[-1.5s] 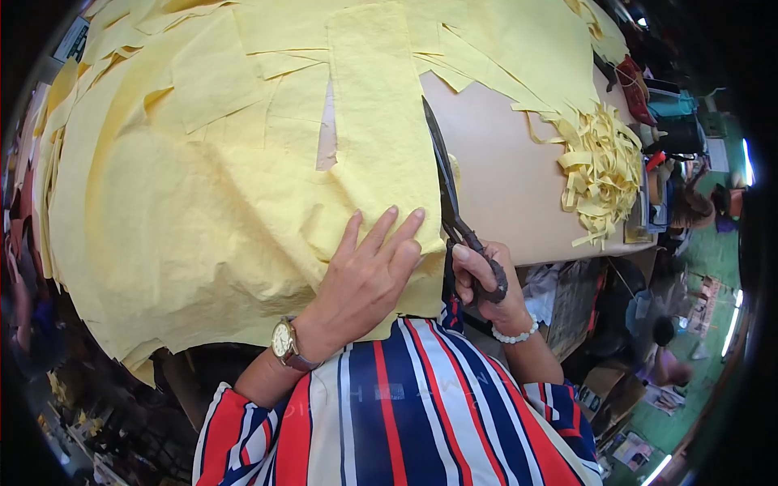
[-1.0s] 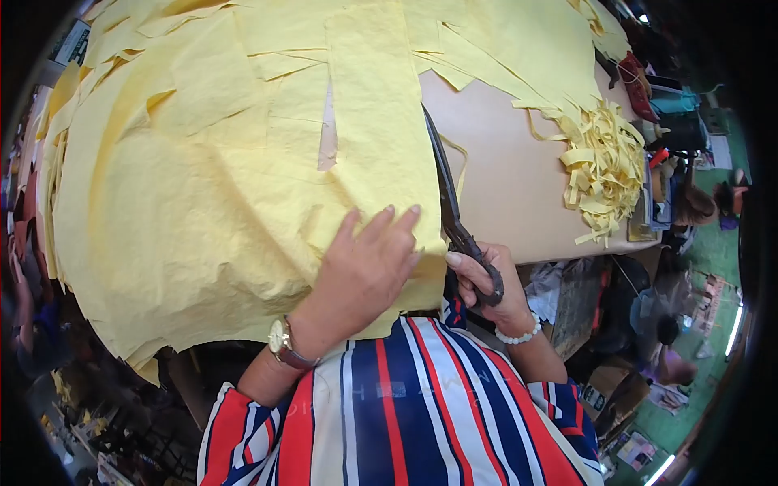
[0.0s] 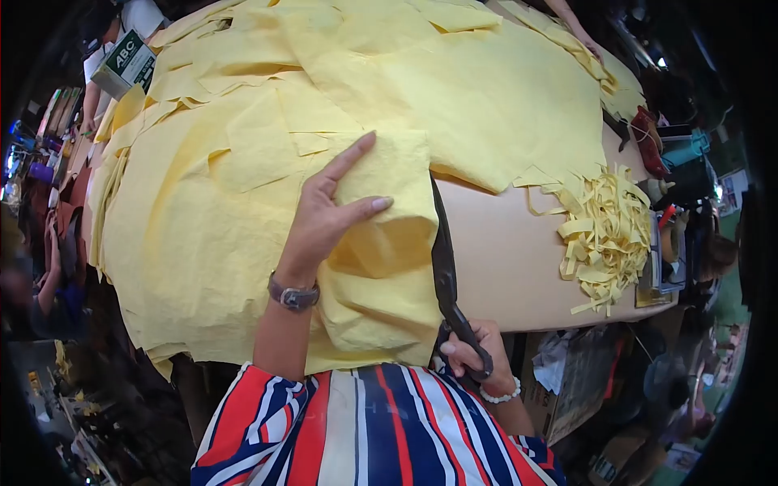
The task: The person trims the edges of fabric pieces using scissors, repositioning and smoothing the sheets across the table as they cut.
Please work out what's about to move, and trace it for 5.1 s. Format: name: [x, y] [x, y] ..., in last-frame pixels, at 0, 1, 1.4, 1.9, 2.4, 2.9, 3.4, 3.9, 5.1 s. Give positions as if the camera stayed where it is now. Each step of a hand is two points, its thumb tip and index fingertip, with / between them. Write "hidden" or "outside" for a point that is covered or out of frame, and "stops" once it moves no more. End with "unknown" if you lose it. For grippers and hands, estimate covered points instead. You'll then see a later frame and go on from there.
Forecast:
large black scissors: [447, 301] [435, 282] [434, 281] [428, 280] [422, 277] [418, 280] [413, 287] [419, 280] [418, 289]
large yellow fabric sheet: [261, 255] [244, 263] [241, 262] [239, 262] [242, 269] [244, 266] [230, 265] stops
left hand: [391, 201]/[373, 139] [371, 223]/[345, 140] unknown
right hand: [441, 345]/[451, 352] [434, 347]/[431, 341] [426, 343]/[430, 345] [423, 351]/[428, 348] [420, 340]/[416, 335] [404, 334]/[416, 340] [401, 338]/[413, 344] [414, 341]/[408, 333] [397, 333]/[407, 336]

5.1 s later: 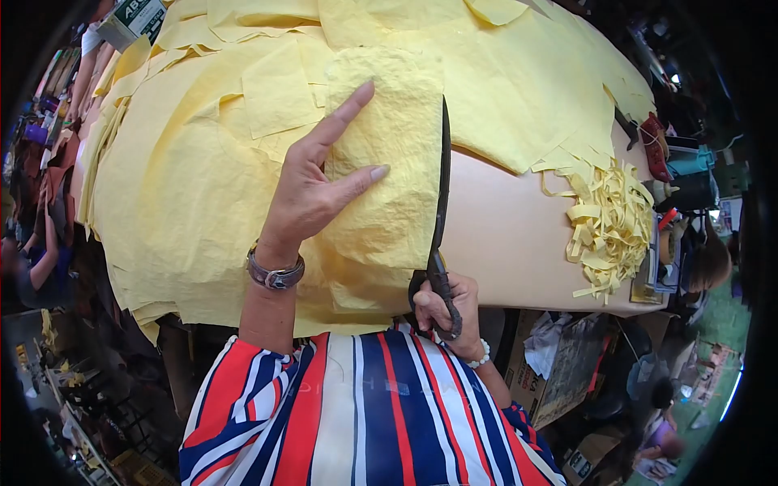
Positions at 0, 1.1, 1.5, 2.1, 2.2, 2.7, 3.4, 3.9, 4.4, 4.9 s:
large black scissors: [435, 253] [434, 229] [507, 216] [519, 201] stops
large yellow fabric sheet: [243, 213] [262, 189] [225, 204] [222, 204] [222, 198] [241, 163] [254, 207] [235, 215] [198, 141] [208, 188]
long yellow fabric strip: hidden hidden [420, 177] [411, 166] [400, 152] [679, 153] hidden hidden hidden hidden
left hand: [384, 170]/[367, 92] [384, 189]/[370, 103] [277, 193]/[281, 122] [283, 188]/[304, 122] [282, 188]/[301, 121] [288, 185]/[299, 123] [377, 164]/[362, 91] [155, 213]/[148, 211] [111, 35]/[114, 25] [390, 225]/[394, 196]
right hand: [412, 297]/[421, 301] [408, 273]/[422, 281] [481, 271]/[492, 282] [410, 161]/[410, 136] [408, 148]/[409, 138] [690, 145]/[687, 141] [420, 130]/[422, 128] [484, 131]/[490, 126] [377, 200]/[377, 185] [480, 208]/[493, 186]

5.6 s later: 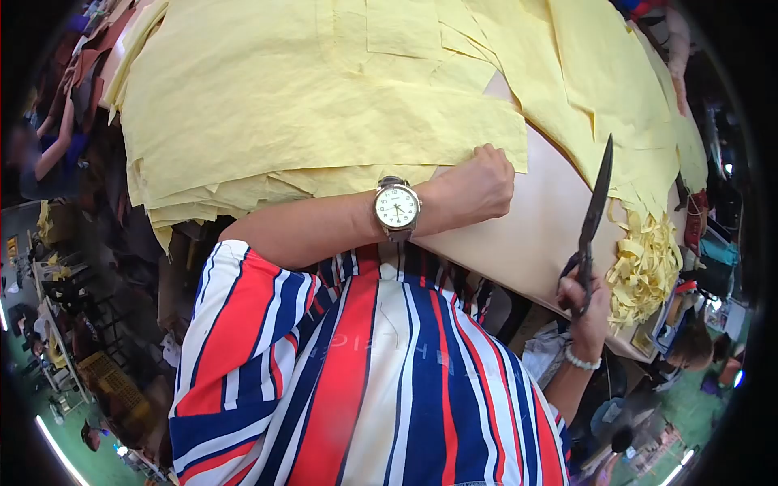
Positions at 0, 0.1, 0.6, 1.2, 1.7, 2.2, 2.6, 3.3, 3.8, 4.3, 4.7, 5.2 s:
large black scissors: [586, 243] [567, 259] [524, 267] [522, 245] [523, 255] [527, 249] [531, 254] [533, 267] [523, 254] [521, 253] [521, 253] [525, 248]
large yellow fabric sheet: [280, 103] [284, 102] [289, 70] [302, 59] [313, 47] [330, 44] [333, 44] [338, 36] [342, 42] [349, 40] [351, 29] [356, 37]
left hand: [479, 183]/[477, 175] [484, 182]/[483, 174] [499, 174]/[513, 162] [506, 183]/[524, 169] [508, 184]/[527, 173] [511, 190]/[531, 181] [520, 165]/[518, 143] [544, 166]/[559, 162] [543, 172]/[559, 166] [541, 172]/[558, 165] [541, 171]/[557, 165] [538, 185]/[555, 178]
right hand: [564, 280]/[572, 272] [544, 297]/[552, 294] [511, 322]/[511, 326] [505, 297]/[511, 310] [506, 307]/[514, 319] [512, 298]/[519, 318] [517, 308]/[522, 320] [509, 328]/[515, 323] [497, 315]/[503, 310] [492, 309]/[501, 311] stops

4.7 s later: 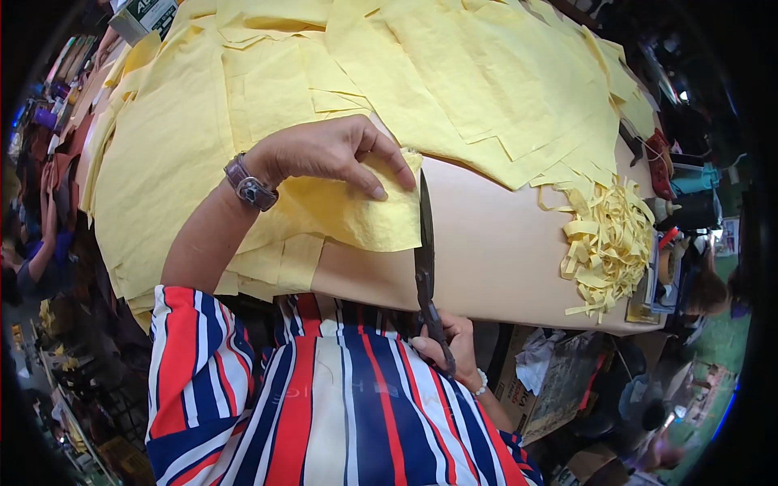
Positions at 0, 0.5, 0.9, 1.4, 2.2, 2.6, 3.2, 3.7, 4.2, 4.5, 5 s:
large black scissors: [425, 279] [423, 273] [421, 273] [427, 268] [485, 210] stops
large yellow fabric sheet: [188, 158] [189, 164] [188, 165] [185, 159] [169, 160] [164, 166] [170, 182] [205, 156] [181, 125] [181, 119] [246, 133]
short yellow fabric strip: hidden hidden hidden [397, 159] [358, 144] [541, 190] hidden hidden hidden hidden hidden
left hand: [384, 200]/[410, 186] [386, 215]/[412, 199] [384, 216]/[411, 200] [372, 216]/[395, 209] [330, 199]/[355, 199] [330, 188]/[366, 178] [392, 194]/[421, 175] [147, 131]/[138, 128] [113, 125]/[111, 108] [127, 50]/[117, 35] [209, 31]/[190, 8]
right hand: [408, 339]/[424, 341] [407, 336]/[422, 336] [406, 338]/[424, 338] [411, 331]/[435, 336] [384, 165]/[384, 157] [546, 173]/[545, 165] [402, 109]/[397, 114] [199, 74]/[224, 46] outside outside [231, 203]/[240, 161]

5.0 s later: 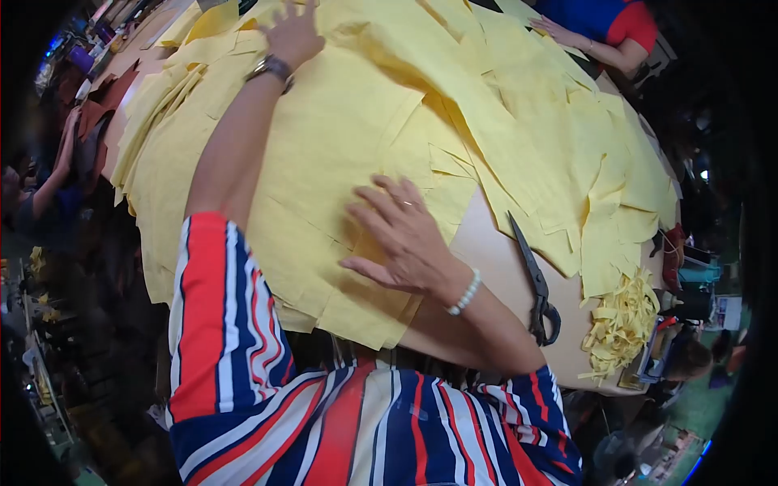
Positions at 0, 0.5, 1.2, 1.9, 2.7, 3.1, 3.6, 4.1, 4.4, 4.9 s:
large black scissors: [537, 283] [537, 283] [536, 279] [516, 353] [511, 359] [511, 361] [512, 364] [506, 355] stops
large yellow fabric sheet: [334, 158] [328, 155] [299, 174] [351, 205] [369, 222] [368, 225] [371, 229] stops
left hand: [318, 29]/outside [248, 58]/[256, 45] [426, 280]/[423, 252] [465, 344]/[474, 329] [469, 354]/[486, 339] [470, 354]/[485, 338] [471, 355]/[486, 338] [472, 357]/[485, 341] [473, 357]/[486, 343] [472, 363]/[485, 350]
right hand: [348, 257]/[363, 211] [425, 309]/[452, 300] [537, 333]/[547, 317] [520, 411]/[531, 404] [523, 417]/[538, 405] [519, 411]/[536, 405] [520, 409]/[536, 407] [513, 401]/[531, 400] stops

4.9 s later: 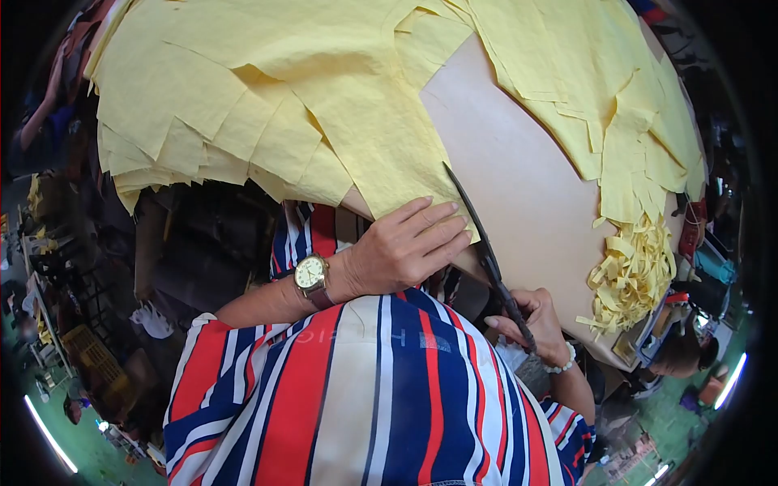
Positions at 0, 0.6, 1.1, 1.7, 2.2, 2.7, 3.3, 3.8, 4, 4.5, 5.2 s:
large black scissors: [489, 261] [487, 256] [486, 252] [484, 248] [481, 245] [478, 234] [476, 217] [475, 212] [475, 210] [473, 210] [469, 222]
large yellow fabric sheet: [314, 51] [314, 53] [314, 55] [316, 58] [315, 57] [316, 59] [318, 62] [316, 61] [316, 60] [314, 58] [301, 37]
left hand: [443, 250]/[463, 234] [442, 258]/[464, 244] [440, 265]/[464, 251] [442, 272]/[463, 259] [441, 276]/[459, 262] [441, 278]/[463, 267] [440, 282]/[463, 272] [438, 283]/[461, 271] [439, 284]/[462, 272] [444, 286]/[464, 269] [394, 152]/[407, 138]
right hand: [487, 323]/[511, 327] [487, 322]/[509, 323] [483, 312]/[506, 319] [485, 306]/[504, 315] [484, 302]/[503, 311] [484, 294]/[502, 302] [484, 278]/[501, 288] [485, 274]/[503, 284] [484, 271]/[502, 282] [476, 269]/[491, 278] [471, 283]/[487, 296]

